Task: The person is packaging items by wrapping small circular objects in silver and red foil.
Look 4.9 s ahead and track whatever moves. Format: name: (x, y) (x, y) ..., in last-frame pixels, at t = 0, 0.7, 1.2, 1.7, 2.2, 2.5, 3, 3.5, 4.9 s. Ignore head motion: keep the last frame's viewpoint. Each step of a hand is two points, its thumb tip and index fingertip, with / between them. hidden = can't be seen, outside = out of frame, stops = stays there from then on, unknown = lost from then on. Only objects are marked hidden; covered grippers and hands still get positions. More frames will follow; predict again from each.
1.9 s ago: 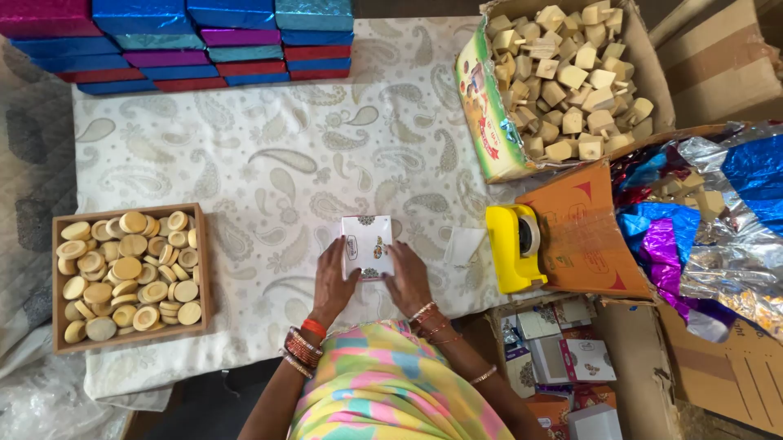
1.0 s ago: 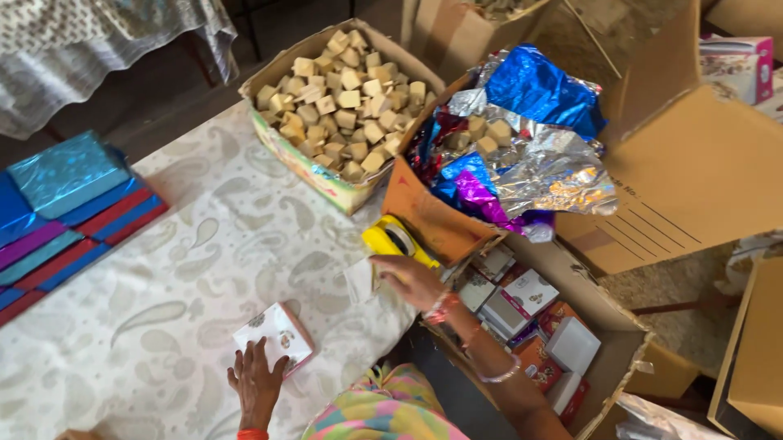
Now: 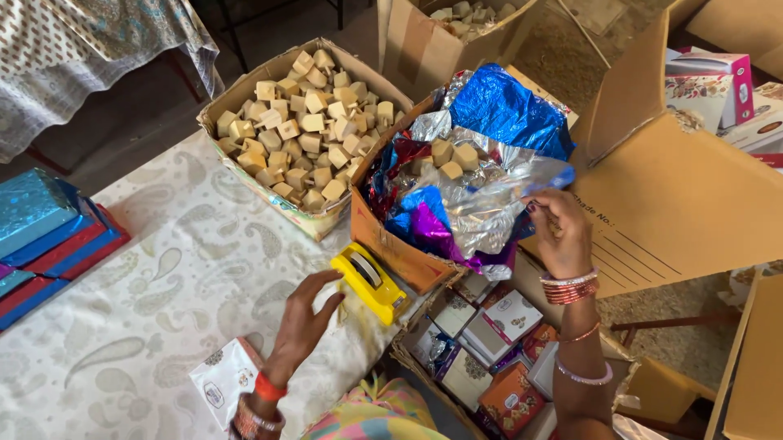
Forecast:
blue foil sheet: (495, 199) (437, 201) (438, 180) (441, 186) (435, 177) (461, 193) (378, 210) (351, 226) (339, 304)
red foil sheet: hidden (501, 199) (501, 199) (501, 199) (501, 199) (493, 199) (480, 198) (476, 172) (334, 176)
purple foil sheet: (437, 235) (437, 235) (475, 262) (472, 244) (471, 262) (487, 249) (472, 239) (472, 249) (429, 225)
left hand: (343, 296)/(338, 273) (403, 223)/(410, 223) (394, 217)/(414, 227) (410, 242)/(423, 256) (394, 266)/(400, 290) (428, 288)/(422, 305) (365, 283)/(390, 260) (343, 279)/(361, 253) (330, 215)/(323, 202)
right hand: (536, 207)/(535, 197) (501, 209)/(499, 192) (479, 252)/(476, 250) (459, 254)/(450, 230) (474, 257)/(466, 230) (497, 206)/(505, 159) (514, 179)/(500, 162) (516, 168)/(509, 157) (504, 172)/(532, 136)

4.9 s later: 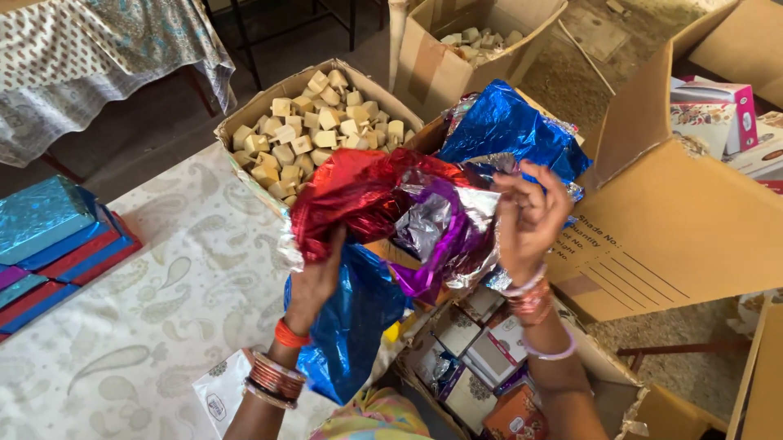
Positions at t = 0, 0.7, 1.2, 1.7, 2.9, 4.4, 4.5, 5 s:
blue foil sheet: (347, 320) (340, 317) (387, 333) (338, 351) (345, 348) outside (345, 436) outside
red foil sheet: (349, 196) (398, 196) (396, 216) (279, 233) (300, 241) (230, 382) (235, 376) (201, 403)
purple foil sheet: (438, 244) (429, 299) (432, 287) (344, 301) (343, 312) (275, 427) (290, 421) outside
left hand: (342, 232)/(336, 220) (422, 251)/(369, 206) (369, 275)/(359, 242) (282, 302)/(277, 275) (278, 311)/(225, 287) (214, 415)/(230, 400) (223, 412)/(235, 401) (193, 427)/(230, 392)
right hand: (511, 196)/(538, 162) (439, 254)/(419, 240) (445, 244)/(442, 194) (460, 248)/(455, 203) (458, 255)/(433, 231) (315, 370)/(308, 358) (296, 382)/(285, 366) (233, 434)/(214, 399)

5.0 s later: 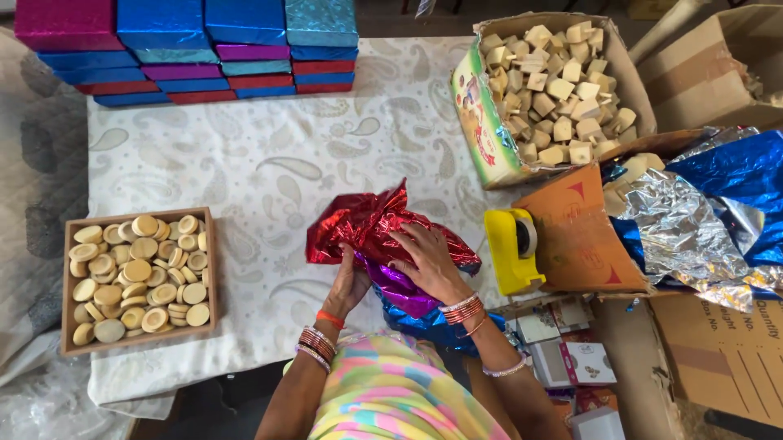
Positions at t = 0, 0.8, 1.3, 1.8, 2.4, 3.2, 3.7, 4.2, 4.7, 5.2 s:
blue foil sheet: (434, 325) (438, 323) (454, 341) (462, 329) (455, 325) (421, 317) (380, 334) (350, 306) stops
red foil sheet: (373, 229) (357, 242) (377, 231) (375, 247) (370, 240) (316, 217) (337, 193) (318, 197) (277, 222) (273, 218)
purple foil sheet: (401, 288) (407, 256) (426, 270) (429, 271) (415, 268) (371, 250) (358, 262) (348, 249) (338, 273) (343, 270)
silver and red foil sheet: hidden (464, 214) (486, 241) (500, 244) (483, 217) (447, 192) (459, 248) (432, 267) (411, 281) (417, 273)
left hand: (346, 243)/(374, 235) (382, 255)/(389, 249) (400, 260)/(405, 251) (396, 257)/(397, 249) (384, 252)/(381, 240) (339, 248)/(338, 235) (318, 239)/(327, 233) (300, 233)/(289, 225) (359, 229)/(367, 194) (347, 221)/(360, 208)
right hand: (392, 266)/(392, 231) (457, 250)/(456, 244) (461, 275)/(473, 272) (479, 276)/(480, 274) (498, 284)/(530, 276) (462, 265)/(460, 263) (497, 234)/(496, 203) (416, 213)/(407, 201) (386, 233)/(376, 221) (403, 231)/(393, 220)

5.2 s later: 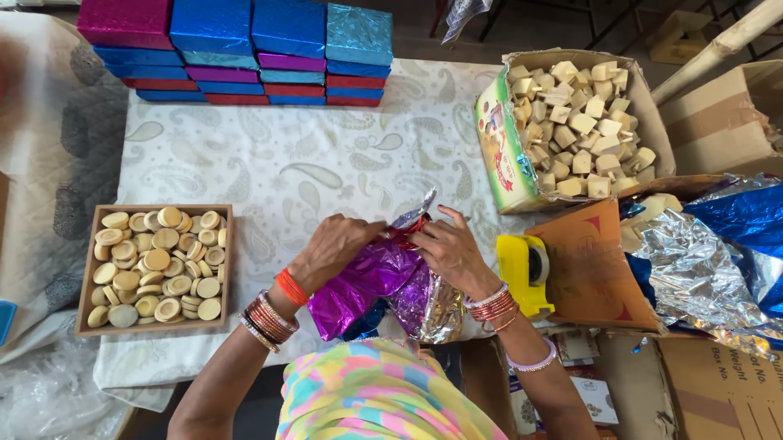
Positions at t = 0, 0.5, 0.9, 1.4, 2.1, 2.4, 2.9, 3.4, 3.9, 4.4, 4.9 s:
blue foil sheet: (365, 323) (365, 323) (365, 323) (365, 323) (365, 323) (365, 323) (365, 323) (365, 323) (365, 323) (373, 284) (530, 295)
red foil sheet: (296, 222) (291, 217) (300, 209) (313, 213) (288, 263) (279, 251) (273, 259) (306, 277) (299, 269) (271, 280) (358, 331)
purple foil sheet: (357, 281) (349, 261) (316, 246) (321, 259) (345, 299) (345, 289) (344, 300) (364, 311) (358, 305) (315, 260) (402, 272)
silver and red foil sheet: (428, 293) (424, 255) (424, 269) (420, 271) (423, 296) (442, 293) (473, 296) (461, 294) (443, 297) (465, 303) outside
left hand: (366, 234)/(381, 223) (330, 214)/(349, 175) (368, 246)/(393, 215) (384, 276)/(401, 245) (394, 266)/(380, 241) (376, 244)/(362, 229) (376, 277)/(361, 248) (383, 288)/(385, 242) (355, 269)/(376, 248) (320, 225)/(313, 208) (395, 213)/(396, 202)
right hand: (419, 250)/(411, 238) (458, 243)/(461, 232) (473, 256)/(476, 245) (413, 251)/(420, 217) (428, 256)/(425, 246) (453, 248)/(452, 236) (398, 273)/(394, 242) (399, 272)/(406, 272) (427, 265)/(425, 265) (460, 269)/(466, 263) (582, 383)/(593, 364)

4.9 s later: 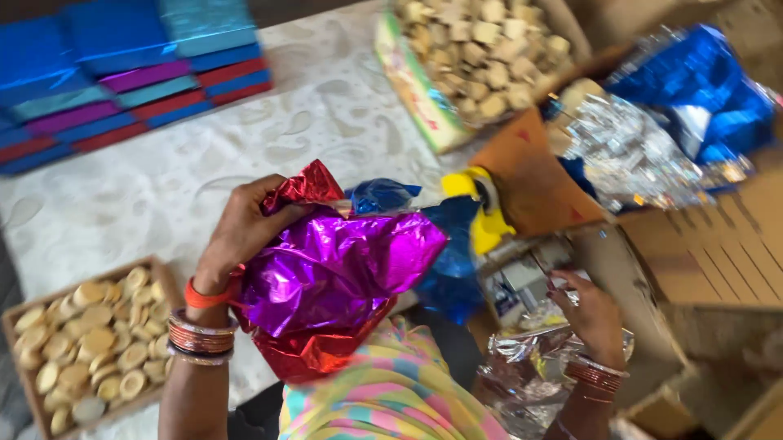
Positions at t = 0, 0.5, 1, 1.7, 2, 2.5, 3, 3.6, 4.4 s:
blue foil sheet: (443, 257) (616, 271) (534, 343) (496, 304) stops
red foil sheet: (312, 342) (503, 343) (460, 319) hidden hidden hidden hidden hidden hidden
purple foil sheet: (336, 266) (504, 287) (490, 290) hidden hidden hidden hidden hidden hidden
silver and red foil sheet: (538, 373) (601, 413) outside (563, 431) (556, 391) (472, 307) (331, 261) (297, 271) (290, 301)
crumpled silver foil sheet: hidden hidden hidden (548, 311) (566, 316) stops
left hand: (305, 212)/(303, 199) (475, 250)/(471, 244) (477, 263)/(450, 253) (507, 311)/(504, 297) (545, 344)/(553, 317) (412, 259)/(420, 248) (305, 230)/(320, 227) (267, 249)/(281, 244) (246, 288)/(262, 279)
right hand: (551, 294)/(556, 273) (649, 387)/(665, 373) (660, 397)/(675, 386) (569, 342)/(576, 319) (568, 302)/(569, 276) (609, 371)/(611, 372) (585, 388)/(592, 384) (611, 358)/(608, 358) (456, 280)/(451, 268)

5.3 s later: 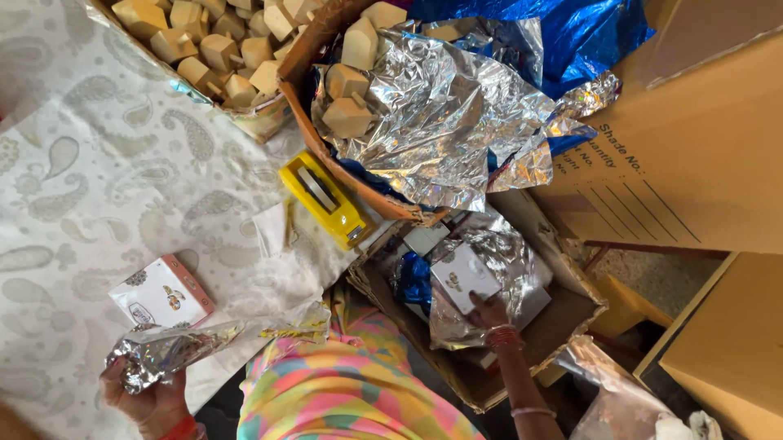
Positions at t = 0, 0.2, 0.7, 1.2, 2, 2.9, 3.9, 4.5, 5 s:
small white printed box: (161, 297) (161, 297) (161, 297) (175, 301) (190, 305) (257, 240) hidden hidden hidden
silver and red foil sheet: (196, 345) (171, 359) (207, 343) (171, 328) (100, 361) (131, 317) (86, 409) (139, 364) (109, 379)
left hand: (116, 366)/(129, 341) (94, 376)/(108, 349) (143, 347)/(148, 325) (64, 372)/(67, 356) outside (36, 283)/(39, 274) outside outside outside
right hand: (472, 294)/(481, 300) (475, 287)/(493, 279) (337, 266)/(332, 240) (245, 279)/(246, 262) (184, 285)/(158, 266) (194, 232)/(184, 213) outside outside outside

